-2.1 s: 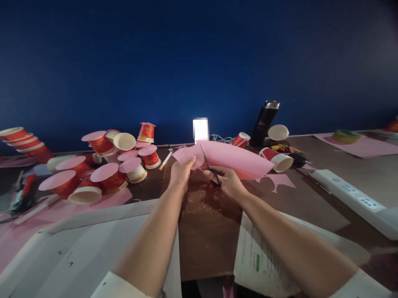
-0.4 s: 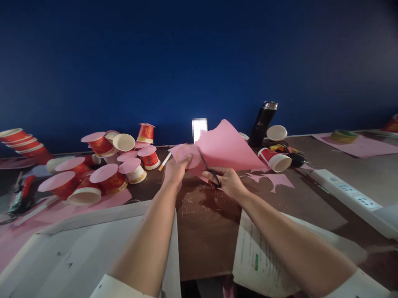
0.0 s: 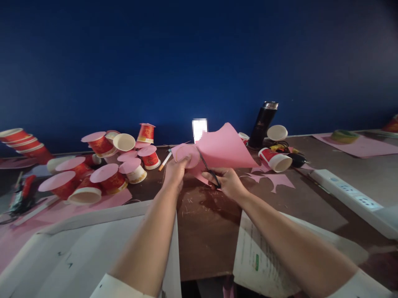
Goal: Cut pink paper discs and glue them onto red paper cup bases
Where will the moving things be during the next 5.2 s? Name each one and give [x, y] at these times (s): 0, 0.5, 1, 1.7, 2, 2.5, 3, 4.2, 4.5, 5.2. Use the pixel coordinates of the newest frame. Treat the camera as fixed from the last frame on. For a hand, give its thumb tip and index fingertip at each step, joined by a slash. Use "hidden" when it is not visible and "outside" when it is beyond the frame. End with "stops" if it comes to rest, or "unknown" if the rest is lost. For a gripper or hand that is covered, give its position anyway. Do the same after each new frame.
black-handled scissors: [208, 169] [209, 169] [210, 170] [208, 169] [211, 170] [211, 170] [210, 169] [210, 169] [212, 164] [226, 164]
pink paper disc: [187, 156] [189, 156] [189, 155] [188, 156] [190, 157] [190, 157] [189, 156] [188, 155] [187, 155] [197, 162]
large pink paper sheet: [224, 149] [225, 150] [226, 151] [222, 156] [222, 159] [220, 159] [220, 159] [218, 163] [215, 166] [215, 166]
left hand: [192, 154]/[189, 152] [195, 155]/[190, 160] [195, 155]/[191, 159] [194, 154]/[192, 156] [196, 156]/[193, 159] [194, 155]/[189, 161] [194, 155]/[190, 160] [194, 154]/[189, 158] [194, 154]/[188, 158] [204, 165]/[203, 162]
right hand: [203, 174]/[203, 178] [203, 174]/[201, 172] [204, 173]/[203, 176] [204, 174]/[202, 174] [205, 172]/[203, 172] [205, 172]/[203, 174] [204, 172]/[202, 173] [204, 171]/[201, 169] [208, 168]/[205, 167] [219, 159]/[220, 164]

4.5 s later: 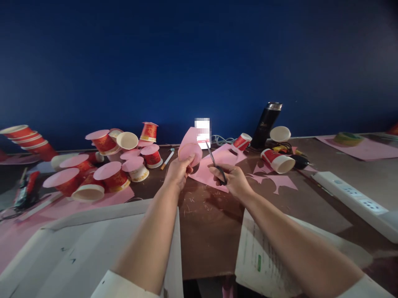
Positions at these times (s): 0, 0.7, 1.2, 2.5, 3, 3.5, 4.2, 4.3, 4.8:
black-handled scissors: [215, 164] [229, 165] [229, 166] [209, 174] [204, 174] [209, 170] stops
pink paper disc: [190, 154] [200, 162] [211, 172] hidden [187, 160] [193, 160] stops
pointed pink paper offcut: hidden hidden hidden hidden [206, 149] [215, 151] stops
left hand: [197, 154]/[191, 157] [207, 164]/[206, 162] unknown
right hand: [210, 168]/[208, 166] [221, 159]/[222, 163] [218, 165]/[224, 166] [206, 171]/[203, 178] [200, 175]/[198, 183] [204, 174]/[202, 177] stops

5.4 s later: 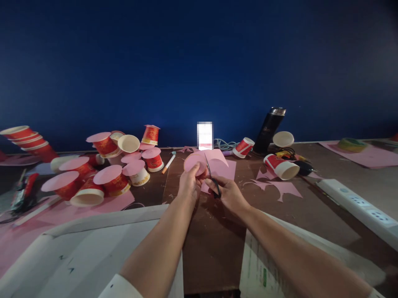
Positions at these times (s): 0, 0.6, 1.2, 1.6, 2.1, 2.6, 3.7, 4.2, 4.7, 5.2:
pointed pink paper offcut: [217, 156] [218, 155] [218, 156] [217, 157] [219, 158] [221, 160] [222, 161] [221, 162] [221, 163] [224, 165]

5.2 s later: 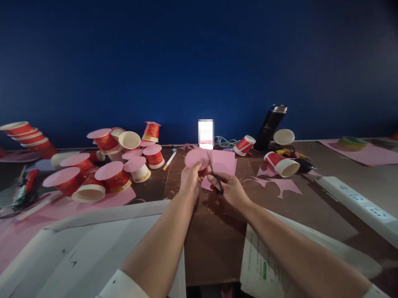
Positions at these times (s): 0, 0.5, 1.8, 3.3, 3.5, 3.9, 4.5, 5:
pointed pink paper offcut: [225, 161] [225, 163] [222, 168] [216, 182] stops

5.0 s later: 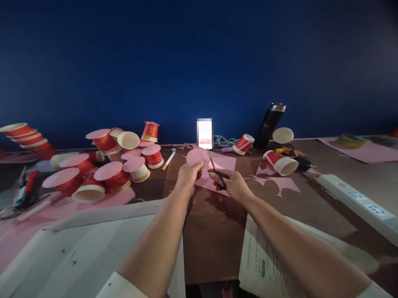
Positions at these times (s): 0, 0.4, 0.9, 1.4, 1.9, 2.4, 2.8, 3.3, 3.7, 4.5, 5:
black-handled scissors: [216, 171] [216, 170] [216, 170] [215, 171] [219, 168] [218, 171] [216, 170] [216, 168] [218, 166] [220, 167] [237, 163]
pink paper disc: [198, 159] [198, 159] [197, 158] [196, 157] [194, 155] [192, 153] [191, 154] [186, 155] [182, 155] [187, 155] [191, 156]
left hand: [204, 161]/[201, 164] [204, 160]/[201, 163] [203, 159]/[200, 163] [201, 159]/[197, 163] [201, 157]/[195, 161] [199, 159]/[193, 162] [195, 161]/[192, 163] [193, 162]/[189, 164] [185, 160]/[183, 162] [190, 160]/[187, 163] [193, 160]/[191, 165]
right hand: [210, 174]/[207, 171] [210, 173]/[207, 171] [209, 174]/[207, 172] [209, 173]/[206, 172] [213, 169]/[211, 171] [210, 172]/[209, 175] [209, 174]/[207, 178] [211, 174]/[215, 172] [211, 174]/[223, 179] [222, 177]/[223, 171] [238, 166]/[243, 160]

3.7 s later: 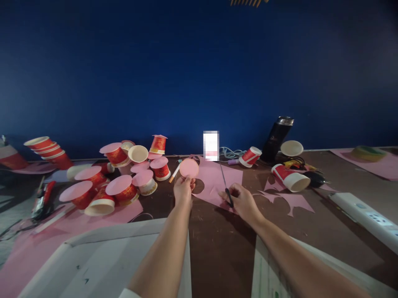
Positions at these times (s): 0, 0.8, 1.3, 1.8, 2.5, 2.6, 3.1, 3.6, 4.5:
black-handled scissors: [226, 187] [227, 185] [244, 180] [249, 184] [253, 187] [253, 187] [253, 187] [253, 187] [250, 187]
pink paper disc: [189, 169] [194, 170] [198, 171] [201, 172] [202, 173] [202, 173] [206, 178] [205, 174] [202, 173]
pointed pink paper offcut: [220, 197] [220, 197] [220, 197] [220, 197] [220, 197] [229, 202] [214, 223] [212, 244] [212, 244]
left hand: [192, 174]/[190, 176] [197, 174]/[194, 177] [200, 175]/[197, 180] [202, 177]/[200, 181] [203, 179]/[201, 184] [203, 179]/[201, 183] [207, 183]/[206, 185] [206, 179]/[204, 182] [202, 179]/[200, 181]
right hand: [219, 191]/[231, 197] [229, 193]/[230, 186] [245, 182]/[251, 175] [256, 181]/[255, 179] [227, 187]/[225, 174] [215, 198]/[214, 180] [216, 232]/[207, 222] [220, 195]/[217, 201] [255, 194]/[254, 186]

